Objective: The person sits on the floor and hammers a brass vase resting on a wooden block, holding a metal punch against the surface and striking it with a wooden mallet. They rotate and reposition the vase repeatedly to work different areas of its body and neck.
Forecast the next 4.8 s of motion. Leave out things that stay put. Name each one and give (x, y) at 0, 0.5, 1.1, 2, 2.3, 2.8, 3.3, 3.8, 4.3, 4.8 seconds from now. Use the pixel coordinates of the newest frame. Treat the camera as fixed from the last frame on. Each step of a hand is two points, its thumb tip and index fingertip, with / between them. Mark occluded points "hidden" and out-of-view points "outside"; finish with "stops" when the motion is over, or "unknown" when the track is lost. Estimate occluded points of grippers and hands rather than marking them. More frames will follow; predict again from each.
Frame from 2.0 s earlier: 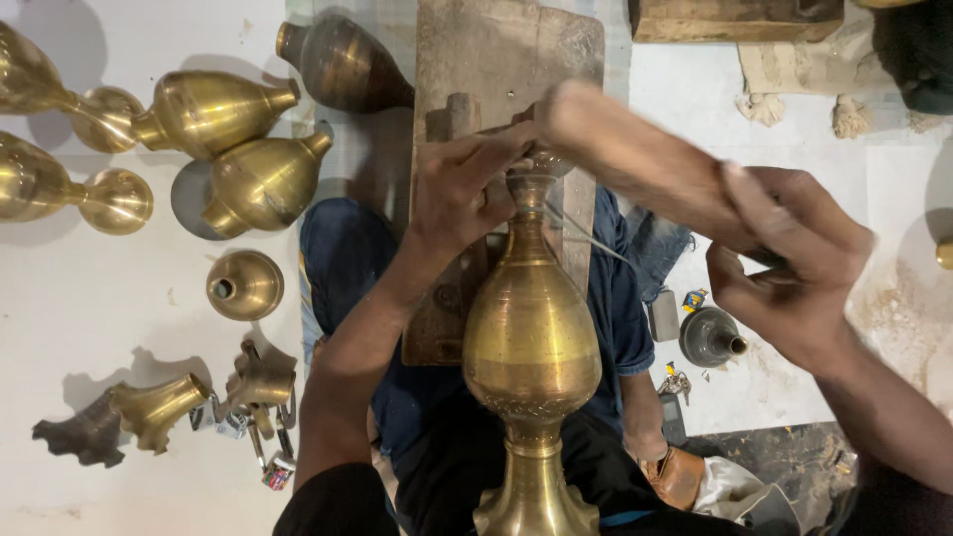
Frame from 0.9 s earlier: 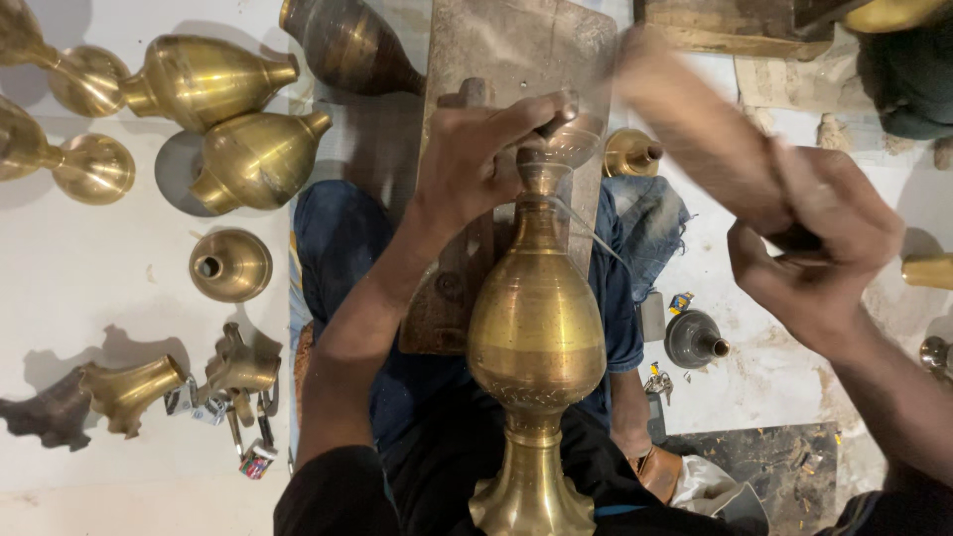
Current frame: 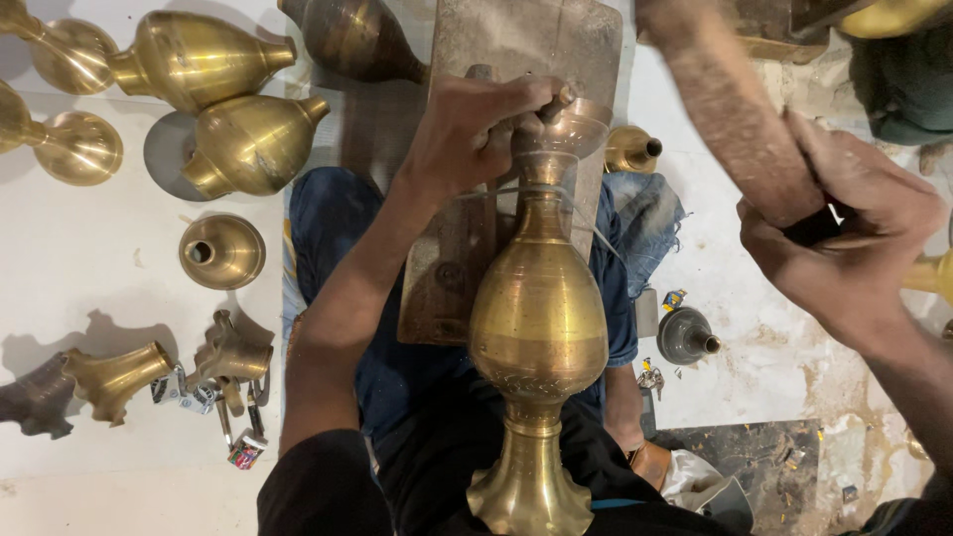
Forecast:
wooden mallet stick: (736, 116) (656, 101) (631, 137) (628, 102) (604, 118) (647, 99) (606, 67) (574, 80) (626, 114) (697, 277)
small metal punch: (555, 106) (538, 102) hidden hidden hidden (530, 115) (526, 110) (498, 166) (472, 219) (447, 267)
left hand: (513, 126)/(549, 84) (534, 134)/(536, 94) (500, 148)/(507, 117) (502, 133)/(519, 112) (498, 149)/(511, 140) (511, 125)/(525, 105) (502, 119)/(518, 99) (507, 129)/(521, 109) (485, 120)/(488, 117) (462, 275)/(448, 252)
right hand: (759, 202)/(782, 114) (758, 184)/(742, 85) (751, 198)/(712, 109) (767, 144)/(701, 56) (759, 170)/(680, 84) (767, 163)/(708, 66) (751, 135)/(686, 41) (743, 126)/(646, 43) (775, 175)/(713, 82) (608, 355)/(632, 323)

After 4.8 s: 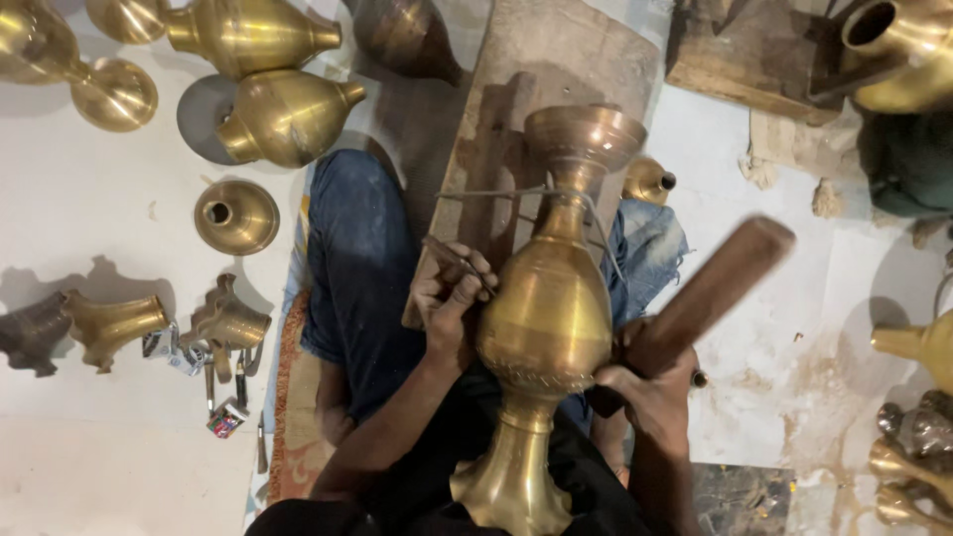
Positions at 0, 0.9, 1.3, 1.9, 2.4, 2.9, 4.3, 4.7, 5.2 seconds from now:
wooden mallet stick: (697, 308) (590, 312) (632, 324) (637, 248) (647, 223) (685, 227) hidden hidden hidden
small metal punch: (457, 264) (529, 153) (620, 111) (592, 141) (591, 143) (583, 152) hidden hidden hidden
tall engraved brass vase with fluted mouth: (545, 319) (515, 310) (513, 318) (540, 317) stops
left hand: (471, 273)/(459, 250) (557, 183)/(557, 150) (570, 124)/(640, 89) (533, 125)/(602, 120) (520, 131)/(597, 123) (536, 137)/(587, 136) (523, 122)/(573, 101) (512, 142)/(555, 114) (527, 126)/(567, 98)
right hand: (601, 372)/(627, 345) (555, 354)/(562, 334) (562, 341)/(595, 310) (603, 323)/(650, 270) (647, 306)/(688, 239) (643, 307)/(685, 250) (494, 335)/(496, 265) (489, 332)/(488, 262) (487, 334)/(483, 266)

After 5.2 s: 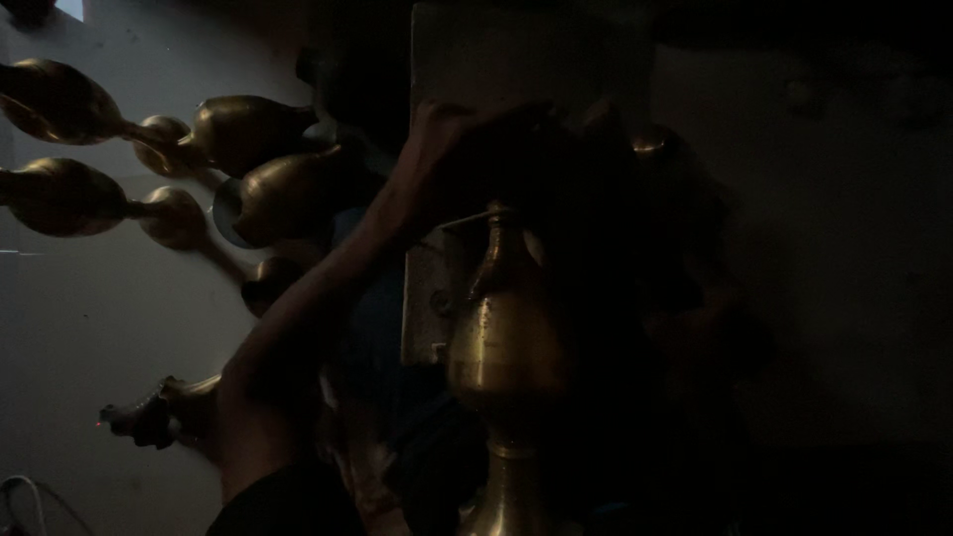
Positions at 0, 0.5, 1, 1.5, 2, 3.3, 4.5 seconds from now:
wooden mallet stick: hidden hidden hidden hidden hidden (676, 130) (608, 162)
left hand: (492, 143)/(520, 106) (494, 127)/(521, 89) (489, 160)/(509, 126) (505, 167)/(525, 135) (504, 142)/(526, 110) (533, 155)/(543, 105) (519, 176)/(512, 134)
right hand: (493, 357)/(464, 296) (502, 357)/(475, 298) (498, 355)/(468, 295) (504, 351)/(473, 292) (512, 364)/(480, 309) (693, 230)/(715, 137) (720, 206)/(663, 137)

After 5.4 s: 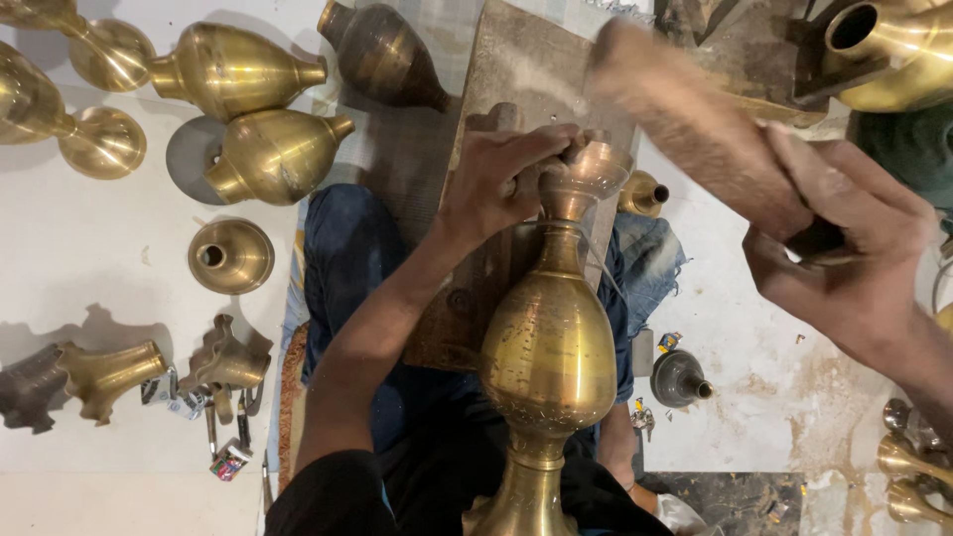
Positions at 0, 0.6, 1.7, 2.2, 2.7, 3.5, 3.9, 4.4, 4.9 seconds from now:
wooden mallet stick: (712, 137) (661, 186) (652, 129) (647, 124) (634, 141) (650, 352) (673, 357) (628, 340) (582, 352)
small metal punch: (575, 146) hidden (561, 143) (557, 146) (503, 207) (426, 292) (430, 276) (398, 256) (438, 252)
tall engraved brass vase with fluted mouth: (548, 353) (548, 353) (548, 353) (548, 353) (548, 353) (545, 337) (529, 316) (500, 321) (487, 337)
left hand: (558, 161)/(576, 138) (526, 189)/(543, 156) (534, 159)/(553, 134) (532, 154)/(549, 143) (523, 169)/(542, 159) (442, 306)/(431, 273) (453, 291)/(439, 253) (423, 280)/(411, 243) (458, 275)/(455, 235)
right hand: (764, 229)/(744, 147) (767, 250)/(734, 172) (764, 199)/(709, 108) (766, 198)/(706, 112) (760, 197)/(700, 105) (609, 372)/(610, 373) (571, 381)/(593, 369) (541, 393)/(551, 382) (543, 399)/(531, 369)

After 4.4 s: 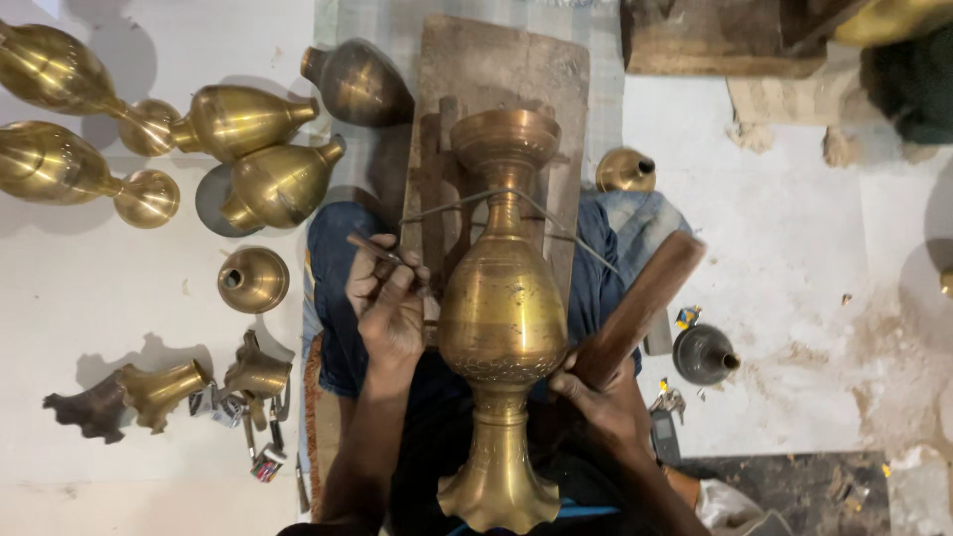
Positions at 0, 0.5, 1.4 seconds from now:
wooden mallet stick: (633, 316) (584, 331) (572, 264)
small metal punch: (383, 255) (411, 242) (541, 159)
tall engraved brass vase with fluted mouth: (503, 313) (487, 327) (453, 351)
left hand: (409, 274)/(395, 242) (431, 261)/(427, 226) (471, 150)/(542, 129)
right hand: (550, 378)/(562, 368) (547, 381)/(537, 355) (562, 324)/(592, 270)

